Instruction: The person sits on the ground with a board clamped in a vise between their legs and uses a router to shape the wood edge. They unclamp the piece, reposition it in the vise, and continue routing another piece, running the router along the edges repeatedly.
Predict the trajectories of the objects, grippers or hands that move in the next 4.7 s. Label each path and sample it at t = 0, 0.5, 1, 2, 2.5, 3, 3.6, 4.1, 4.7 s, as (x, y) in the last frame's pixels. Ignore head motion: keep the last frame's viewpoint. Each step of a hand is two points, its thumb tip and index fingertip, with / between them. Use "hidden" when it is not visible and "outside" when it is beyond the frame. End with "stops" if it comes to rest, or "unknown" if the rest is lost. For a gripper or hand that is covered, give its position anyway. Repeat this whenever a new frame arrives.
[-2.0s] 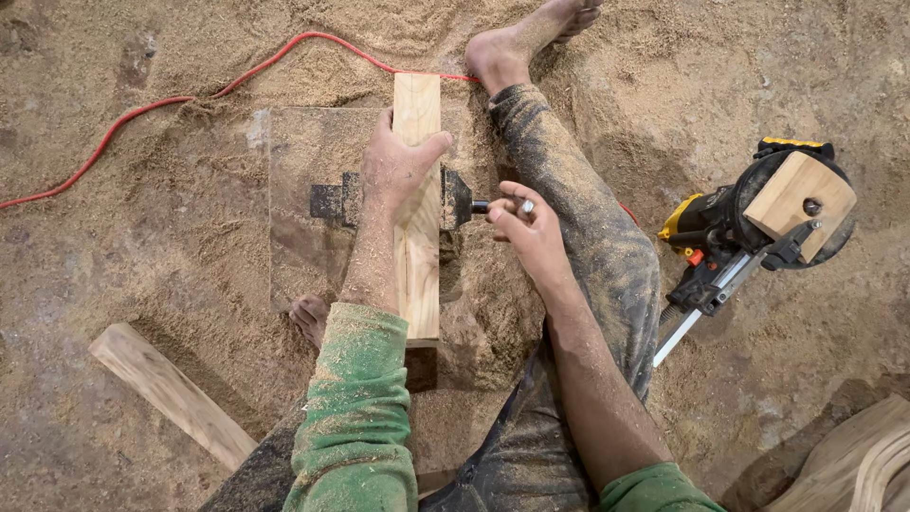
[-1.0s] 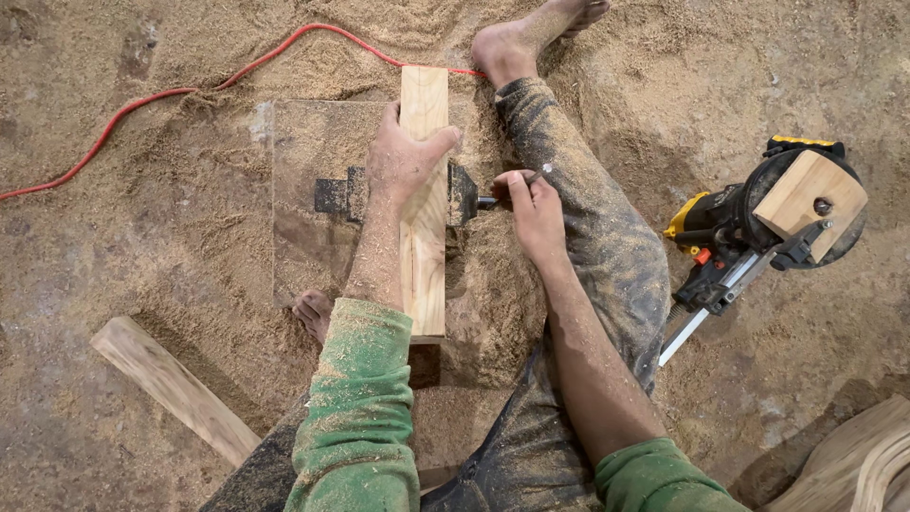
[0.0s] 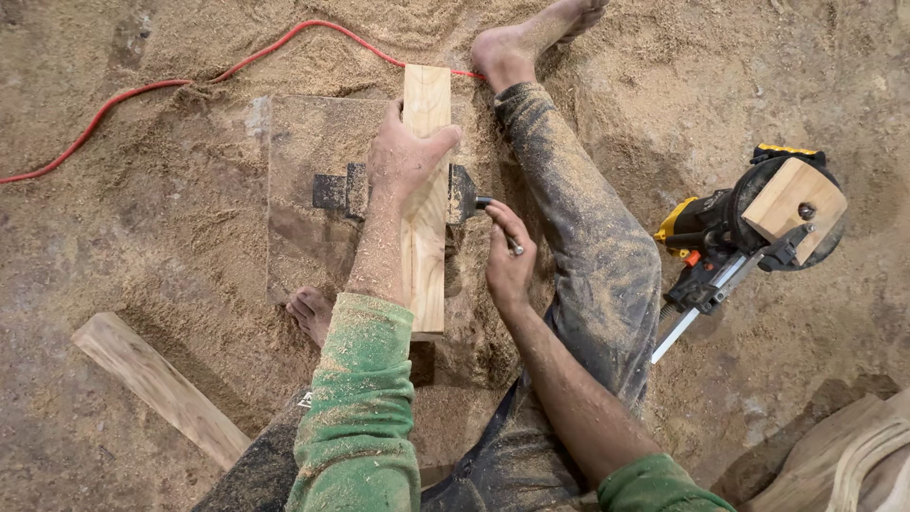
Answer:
metal vise handle rod: (508, 235) (491, 236) (487, 236) (483, 222) (483, 236) stops
left hand: (458, 135)/(408, 98) (459, 133)/(408, 98) (457, 133)/(405, 98) (497, 218)/(505, 208) (495, 225)/(500, 216) (491, 227)/(497, 218) (495, 229)/(500, 219) (495, 228)/(499, 222) (500, 234)/(503, 224)
right hand: (497, 227)/(490, 208) (485, 226)/(494, 206) (487, 205)/(484, 178) (481, 214)/(474, 199) (479, 227)/(478, 205) (478, 224)/(477, 204) (476, 225)/(477, 201) (477, 226)/(479, 201) (468, 175)/(459, 171)

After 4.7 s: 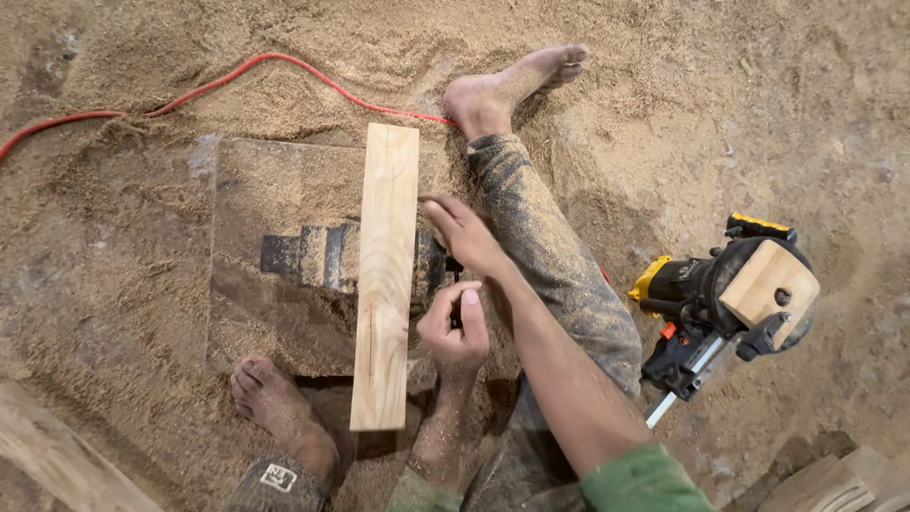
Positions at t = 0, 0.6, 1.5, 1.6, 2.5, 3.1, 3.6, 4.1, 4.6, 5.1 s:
metal vise handle rod: (455, 296) (455, 300) (456, 283) hidden hidden hidden (540, 266) (708, 398) (652, 417) (652, 417)
pale wooden board: (385, 274) (385, 274) (385, 274) (385, 274) (385, 274) (385, 274) (385, 274) (385, 274) (374, 256) (398, 257)
dark metal vise: (346, 259) (346, 259) (346, 259) (346, 259) (346, 259) (346, 259) (346, 259) (346, 259) (346, 259) (351, 236)
left hand: (471, 291)/(474, 280) (468, 312)/(466, 302) (493, 291)/(480, 294) (500, 271)/(487, 274) (465, 274)/(455, 247) (455, 283)/(451, 300) (450, 277)/(455, 253) (369, 284)/(323, 258) (356, 267)/(367, 266) (392, 261)/(390, 248)
right hand: (439, 217)/(429, 211) (415, 249)/(403, 252) (414, 252)/(406, 259) (425, 251)/(412, 251) (385, 204)/(375, 207) (440, 203)/(426, 219) (512, 233)/(491, 248) (677, 381)/(673, 374) (646, 352)/(647, 342) (637, 352)/(631, 346)

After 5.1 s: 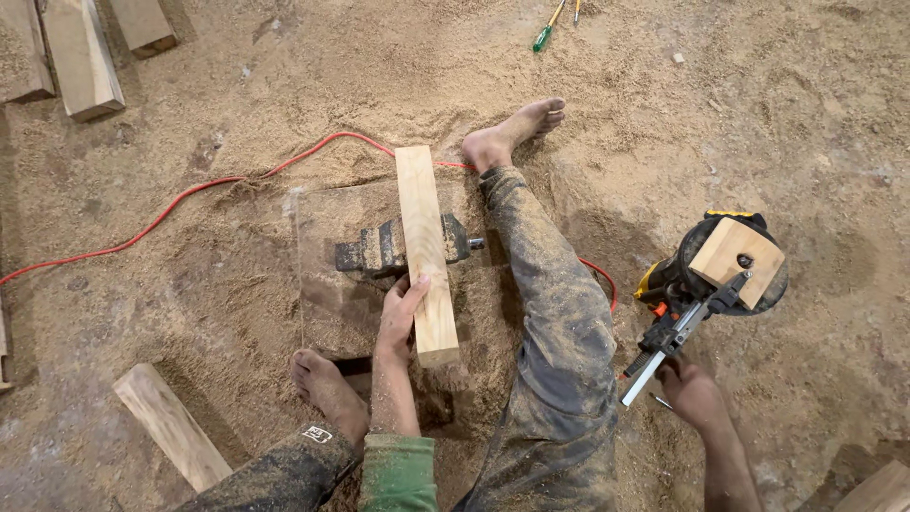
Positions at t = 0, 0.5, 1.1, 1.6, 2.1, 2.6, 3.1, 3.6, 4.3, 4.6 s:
yellow and black router: (718, 272) (718, 272) (718, 272) (718, 272) (718, 272) (716, 272) (712, 277) (703, 306) (448, 280) (438, 272)
pale wooden board: (425, 253) (426, 253) (427, 256) (423, 254) (422, 254) (420, 253) (379, 230) stops
left hand: (426, 279)/(426, 274) (430, 274)/(424, 270) (425, 272)/(424, 266) (427, 281)/(423, 275) (425, 280)/(424, 273) (434, 299)/(422, 309) (395, 276)/(386, 267) (434, 263)/(417, 224) (389, 269)/(377, 264) (385, 261)/(377, 261)
right hand: (670, 375)/(665, 372) (672, 348)/(650, 340) (663, 337)/(642, 333) (677, 349)/(649, 345) (676, 345)/(648, 339) (687, 323)/(657, 299) (675, 307)/(666, 302) (678, 400)/(669, 389) (558, 280)/(539, 253) (556, 285)/(536, 249)

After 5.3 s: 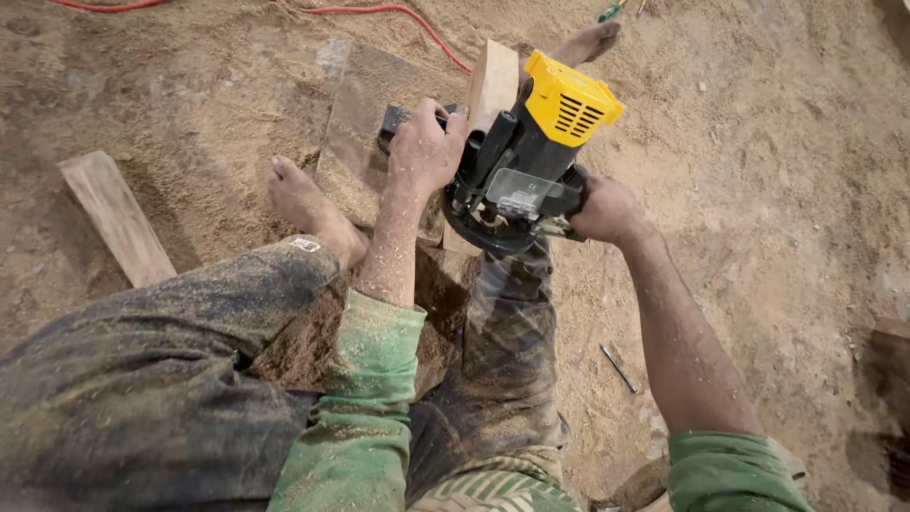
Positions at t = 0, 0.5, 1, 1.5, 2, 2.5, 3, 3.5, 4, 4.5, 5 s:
yellow and black router: (529, 159) (518, 156) (505, 167) (501, 176) (496, 178) (496, 182) (496, 186) (498, 187) (499, 185) (499, 181) (501, 169)
left hand: (458, 116)/(440, 120) (450, 109)/(435, 116) (435, 128)/(427, 134) (434, 131)/(418, 131) (426, 135)/(416, 145) (424, 135)/(417, 141) (423, 140)/(418, 142) (424, 135)/(423, 136) (423, 131)/(423, 129) (426, 122)/(423, 116) (427, 108)/(424, 101)
right hand: (576, 215)/(578, 209) (554, 212)/(567, 195) (547, 211)/(559, 211) (538, 214)/(555, 218) (523, 219)/(545, 191) (532, 209)/(539, 186) (538, 228)/(546, 192) (537, 217)/(548, 201) (517, 206)/(545, 190) (521, 191)/(550, 186) (538, 175)/(553, 182)

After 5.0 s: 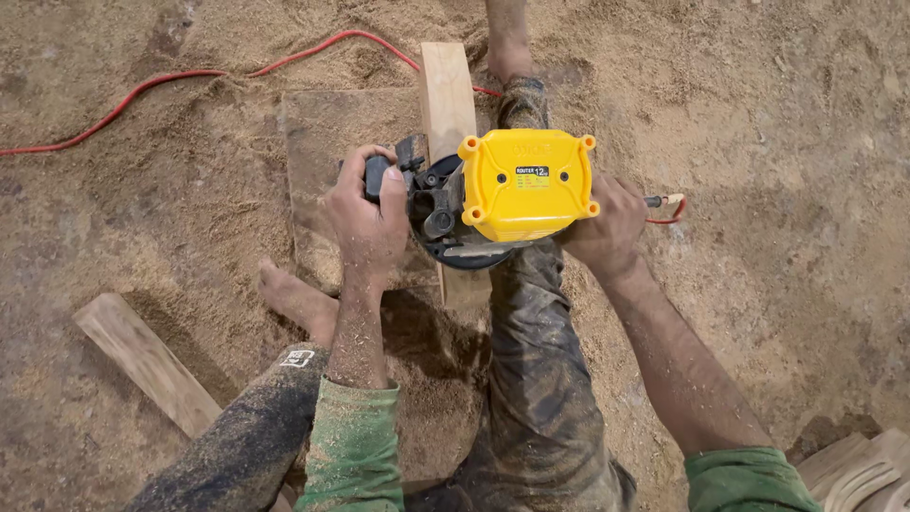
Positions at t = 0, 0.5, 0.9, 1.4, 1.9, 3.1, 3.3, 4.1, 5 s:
yellow and black router: (502, 196) (501, 173) (496, 158) (486, 167) (483, 189) (480, 195) (482, 189) (484, 156) (478, 99)
left hand: (392, 170)/(389, 157) (398, 153)/(395, 141) (399, 140)/(392, 130) (399, 141)/(386, 135) (388, 162)/(381, 152) (382, 157)/(374, 147) (380, 151)/(374, 138) (380, 117)/(374, 109) (370, 72)/(364, 71)
right hand: (548, 188)/(568, 191) (550, 208)/(550, 159) (551, 184)/(549, 153) (547, 178)/(549, 158) (547, 197)/(551, 147) (537, 172)/(556, 171) (539, 171)/(560, 168) (530, 148)/(555, 130) (546, 111)/(544, 78)

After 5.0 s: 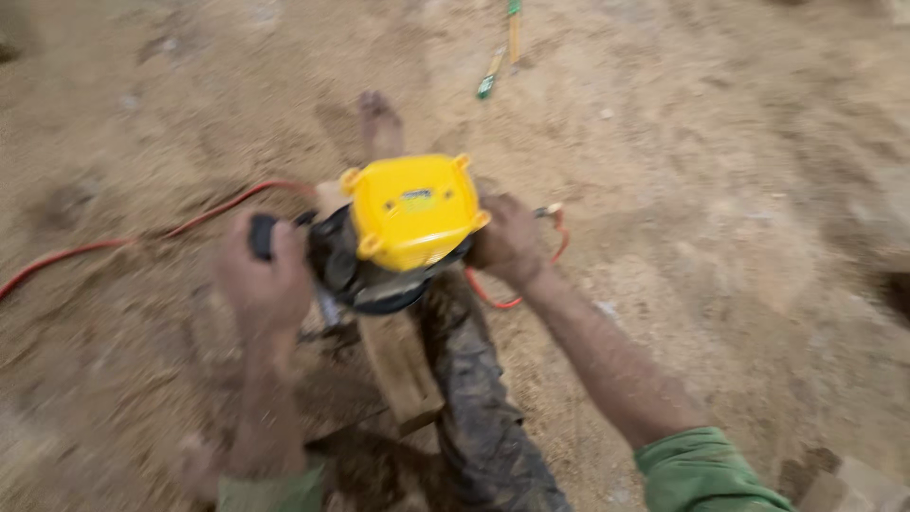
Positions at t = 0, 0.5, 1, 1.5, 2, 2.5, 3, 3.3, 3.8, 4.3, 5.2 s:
yellow and black router: (395, 232) (390, 192) (379, 166) (354, 155) (343, 150) (346, 132) (356, 126) (353, 124) (348, 122) (348, 125) (354, 139)
left hand: (286, 226)/(281, 225) (275, 187)/(276, 190) (268, 162)/(270, 173) (254, 152)/(254, 161) (236, 158)/(242, 157) (240, 130)/(240, 141) (250, 113)/(258, 128) (250, 108)/(254, 126) (246, 101)/(251, 119) (243, 94)/(251, 116) (221, 69)/(231, 92)
right hand: (460, 230)/(452, 205) (446, 204)/(454, 190) (433, 180)/(437, 159) (429, 173)/(425, 160) (416, 164)/(426, 154) (422, 155)/(424, 146) (414, 136)/(439, 139) (416, 135)/(436, 137) (417, 134)/(434, 136) (419, 129)/(432, 131) (437, 102)/(433, 103)

